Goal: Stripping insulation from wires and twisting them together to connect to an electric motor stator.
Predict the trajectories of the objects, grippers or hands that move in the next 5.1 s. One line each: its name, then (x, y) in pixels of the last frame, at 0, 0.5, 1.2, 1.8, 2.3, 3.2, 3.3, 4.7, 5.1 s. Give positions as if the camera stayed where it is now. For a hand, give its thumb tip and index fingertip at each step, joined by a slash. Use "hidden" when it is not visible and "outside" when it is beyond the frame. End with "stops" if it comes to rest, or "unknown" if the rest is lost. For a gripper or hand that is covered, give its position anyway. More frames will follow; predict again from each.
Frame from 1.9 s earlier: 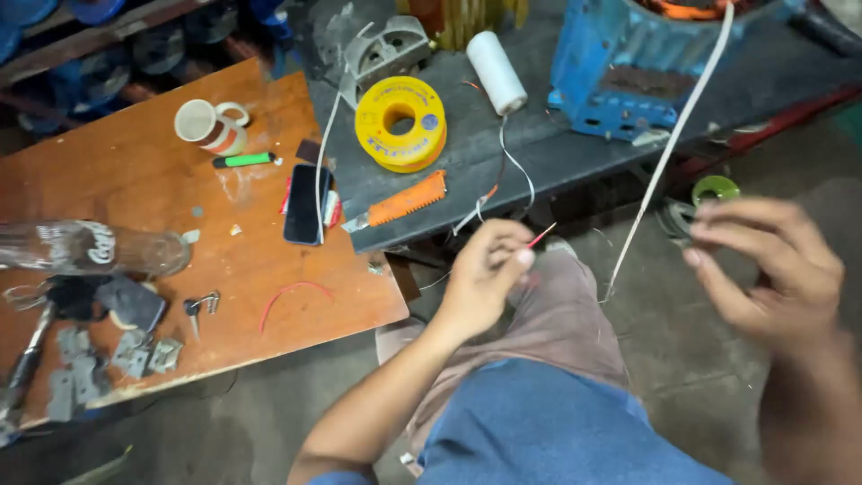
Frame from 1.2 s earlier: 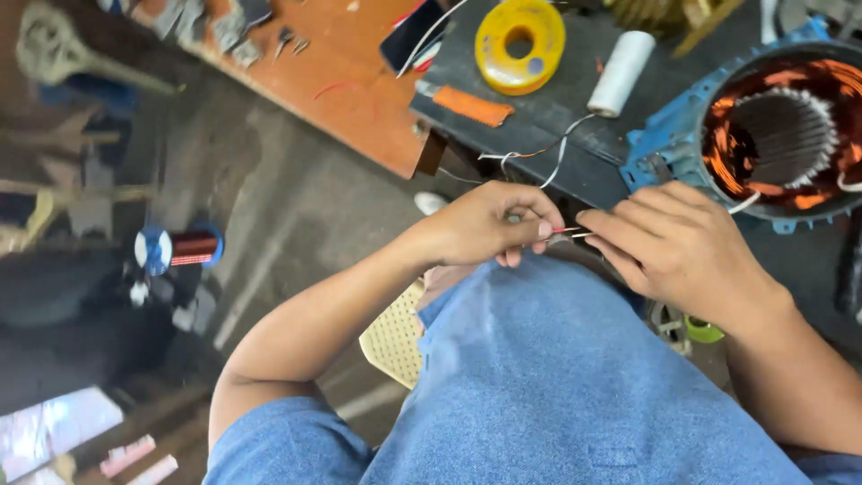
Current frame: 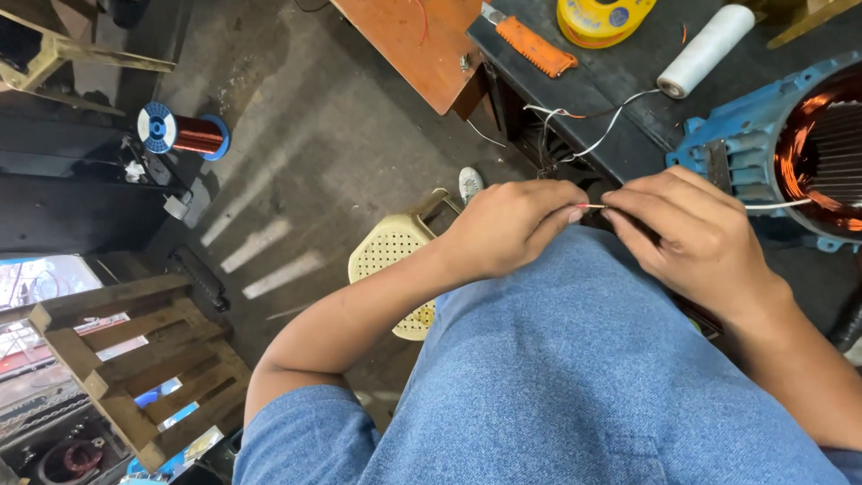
short red insulated wire: (578, 206) (587, 202) (597, 195) (589, 186) (558, 201) (578, 171) (573, 164) hidden (653, 182)
white-sleeved stator lead wire: (754, 207) (760, 206) (769, 195) (780, 192) (794, 194) (713, 167) (711, 169) (693, 185) (695, 186)
left hand: (577, 212)/(588, 207) (582, 208)/(590, 206) (596, 200)/(604, 207) (551, 189)/(558, 183) (638, 141)/(604, 128) (616, 239)/(622, 191) (631, 199)/(621, 130) (657, 170)/(660, 169) (653, 179)/(649, 174)
right hand: (603, 212)/(607, 198) (608, 203)/(613, 186) (607, 197)/(616, 188) (621, 183)/(626, 185) (627, 193)/(635, 200) (668, 159)/(668, 170) (665, 160)/(667, 174) (650, 181)/(658, 178) (653, 183)/(662, 181)

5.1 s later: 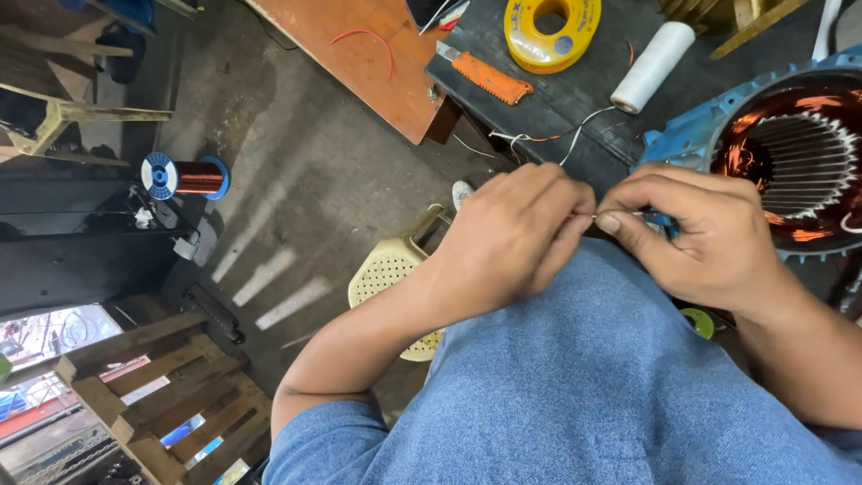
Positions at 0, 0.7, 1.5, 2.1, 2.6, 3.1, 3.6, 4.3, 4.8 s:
short red insulated wire: (591, 217) (548, 202) (552, 208) (524, 252) (501, 288) (498, 292) (495, 296) (550, 210) hidden
white-sleeved stator lead wire: (638, 213) (672, 207) (615, 211) (606, 211) (733, 215) (662, 223) (596, 216) (612, 225) (613, 224)
left hand: (586, 219)/(584, 213) (577, 202)/(573, 208) (570, 213)/(570, 209) (564, 202)/(567, 186) (565, 211)/(562, 213) (572, 218)/(573, 220) (568, 217)/(562, 209) (566, 212)/(569, 212) (574, 218)/(566, 212)
right hand: (596, 215)/(604, 212) (576, 261)/(587, 205) (590, 162)/(594, 164) (578, 177)/(572, 169) (580, 211)/(591, 210) (577, 265)/(586, 254) (577, 192)/(582, 195) (565, 237)/(586, 231) (588, 188)/(594, 181)

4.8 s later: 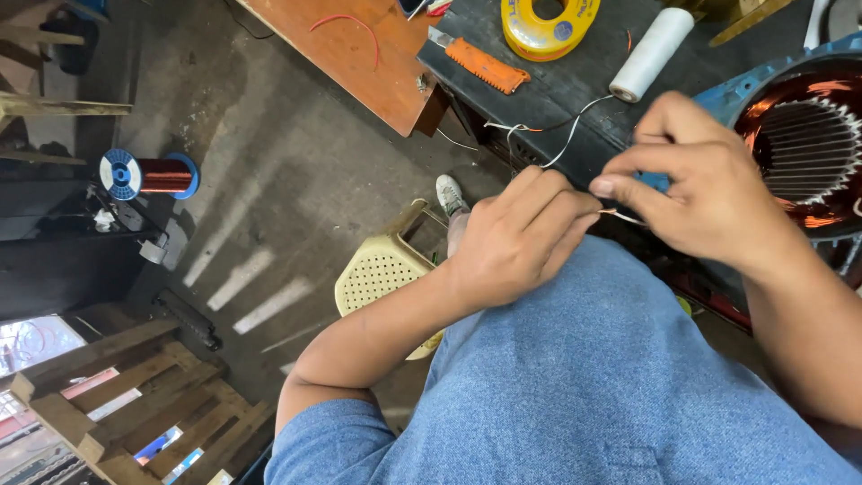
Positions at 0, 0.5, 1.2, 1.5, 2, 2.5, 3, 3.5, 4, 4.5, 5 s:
white-sleeved stator lead wire: (629, 218) (631, 214) (668, 195) (624, 222) (633, 211) (648, 228) (618, 238) (693, 216) (625, 231) (627, 214) (616, 208)
left hand: (595, 214)/(585, 207) (588, 213)/(588, 203) (589, 206)/(587, 199) (599, 227)/(600, 214) (595, 205)/(596, 188) (593, 214)/(600, 217) (608, 238)/(613, 228) (603, 225)/(606, 221) (609, 230)/(619, 220) (600, 208)/(590, 206) (592, 195)/(586, 193)
right hand: (598, 181)/(603, 174) (610, 195)/(597, 178) (616, 234)/(611, 228) (610, 187)/(617, 190) (605, 203)/(594, 203) (599, 261)/(631, 245) (615, 237)/(621, 232) (601, 248)/(619, 229) (629, 242)/(647, 225) (602, 198)/(601, 206) (602, 196)/(605, 206)

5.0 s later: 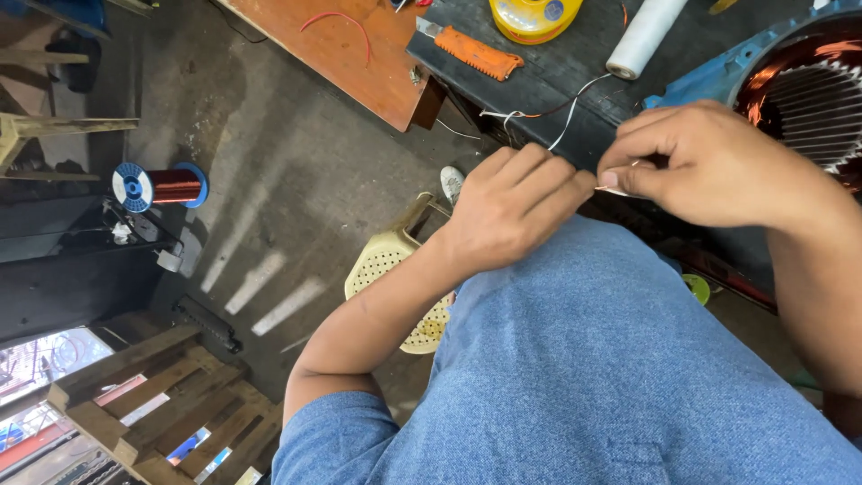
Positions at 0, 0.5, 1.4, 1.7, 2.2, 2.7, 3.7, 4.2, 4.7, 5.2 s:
short red insulated wire: hidden hidden hidden hidden (569, 189) (568, 190) (565, 194) (560, 207) (555, 220) (550, 234)
white-sleeved stator lead wire: (618, 193) (634, 200) (613, 188) (607, 190) (675, 188) (619, 201) (624, 198) (620, 201) (621, 201) (673, 192)
left hand: (590, 181)/(585, 180) (587, 187)/(589, 187) (583, 186)/(587, 184) (599, 184)/(599, 171) (586, 189)/(589, 192) (598, 196)/(601, 192) (590, 195)/(593, 201) (597, 203)/(593, 198) (598, 194)/(596, 187) (600, 199)/(601, 194)
right hand: (605, 181)/(609, 191) (599, 221)/(616, 207) (602, 163)/(605, 164) (604, 177)/(600, 170) (585, 214)/(615, 197) (615, 172)/(628, 169) (598, 222)/(606, 205) (612, 173)/(616, 172) (609, 181)/(605, 166) (619, 224)/(632, 210)

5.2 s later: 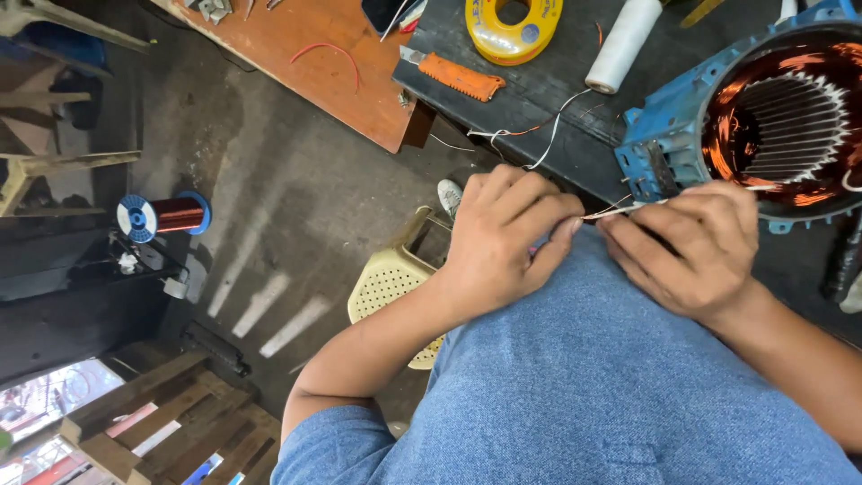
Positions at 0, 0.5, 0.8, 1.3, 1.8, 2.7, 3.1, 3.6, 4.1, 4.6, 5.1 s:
short red insulated wire: (533, 251) (534, 228) (535, 214) hidden hidden (537, 223) hidden hidden hidden (555, 266) (554, 267)
white-sleeved stator lead wire: (649, 203) (673, 193) (674, 207) (691, 206) (604, 227) (588, 225) (591, 228) (594, 216) (616, 223) (609, 226) (594, 199)
left hand: (578, 215)/(579, 210) (572, 210)/(576, 209) (570, 205)/(581, 205) (578, 217)/(580, 215) (581, 233)/(582, 223) (566, 219)/(568, 227) (577, 228)/(583, 225) (572, 220)/(574, 208) (569, 212)/(572, 217) (577, 222)/(584, 223) (571, 202)/(573, 194)
right hand: (601, 236)/(613, 222) (583, 238)/(608, 194) (570, 243)/(614, 166) (599, 236)/(603, 225) (590, 194)/(599, 197) (570, 262)/(606, 229) (597, 228)/(619, 217) (585, 204)/(594, 213) (565, 256)/(604, 228) (595, 196)/(608, 193) (587, 185)/(577, 186)

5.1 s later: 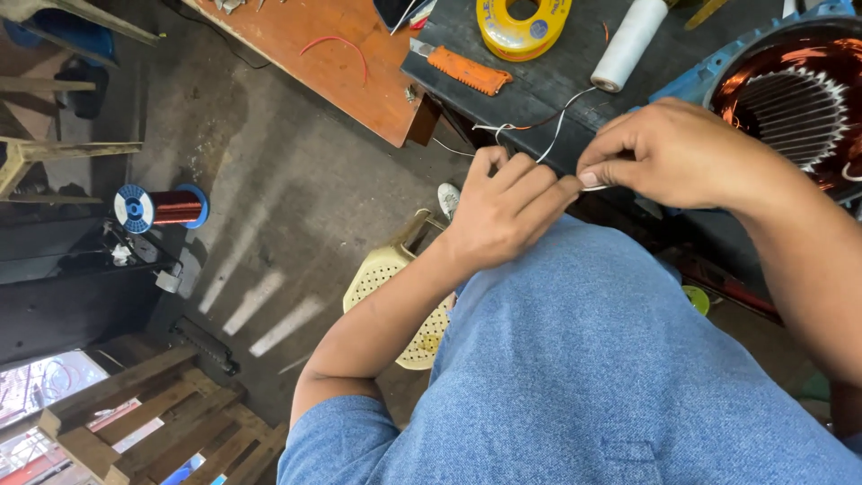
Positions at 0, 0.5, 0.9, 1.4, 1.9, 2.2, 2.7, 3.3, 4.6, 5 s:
short red insulated wire: (557, 249) (557, 249) (562, 247) (545, 287) (559, 272) (562, 263) (555, 270) (553, 273) (563, 279) (568, 273)
white-sleeved stator lead wire: (597, 187) (737, 166) (734, 157) (603, 196) (610, 201) (645, 213) (625, 205) (627, 210) (644, 219) (642, 208)
left hand: (575, 186)/(578, 178) (575, 184)/(574, 184) (585, 197)/(587, 193) (584, 194)/(585, 203) (593, 196)/(600, 190) (597, 191)/(601, 188) (603, 202)/(609, 193) (619, 200)/(620, 192) (615, 192)/(632, 201) (628, 197)/(628, 191)
right hand: (590, 176)/(580, 178) (584, 185)/(594, 178) (594, 198)/(607, 206) (600, 202)/(618, 182) (622, 186)/(622, 193) (617, 186)/(615, 198) (619, 207)/(632, 191) (631, 227)/(638, 203) (641, 202)/(640, 225) (635, 220)/(652, 203)

